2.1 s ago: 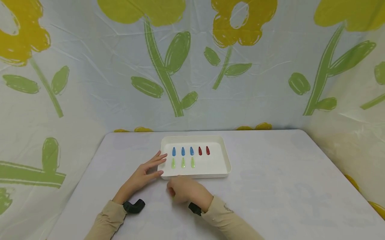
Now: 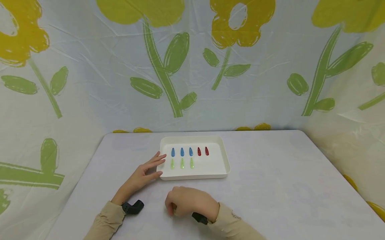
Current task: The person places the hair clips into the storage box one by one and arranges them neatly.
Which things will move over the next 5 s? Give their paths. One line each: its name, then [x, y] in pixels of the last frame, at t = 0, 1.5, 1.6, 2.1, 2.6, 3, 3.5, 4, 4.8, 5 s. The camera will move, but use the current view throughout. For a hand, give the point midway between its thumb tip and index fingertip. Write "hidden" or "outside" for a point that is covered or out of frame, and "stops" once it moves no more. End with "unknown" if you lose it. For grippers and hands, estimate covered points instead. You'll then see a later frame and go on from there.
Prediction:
light green hair clip: hidden [183, 172] [184, 170] [192, 160] [198, 156] [201, 158] [200, 163] stops
right hand: [177, 216] [183, 173] [184, 172] [192, 161] [200, 154] [202, 157] [202, 163] stops

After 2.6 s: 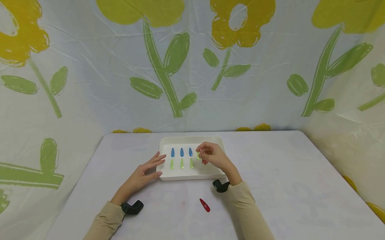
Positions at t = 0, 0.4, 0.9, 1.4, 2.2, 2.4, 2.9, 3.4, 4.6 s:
light green hair clip: [198, 156] [200, 159] [200, 163] stops
right hand: [199, 154] [202, 157] [202, 163] [202, 164] [203, 163] [202, 164] [203, 161] [202, 159] [205, 207]

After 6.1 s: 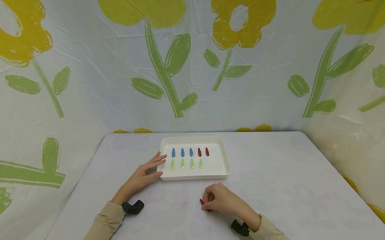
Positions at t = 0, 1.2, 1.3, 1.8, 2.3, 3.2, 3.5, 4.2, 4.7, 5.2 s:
red hair clip: [203, 203] [205, 178] [205, 176] [204, 162] [206, 150] [209, 144] [210, 149] [208, 162] stops
right hand: [205, 208] [206, 181] [206, 179] [206, 165] [207, 153] [210, 146] [210, 150] [209, 161] stops

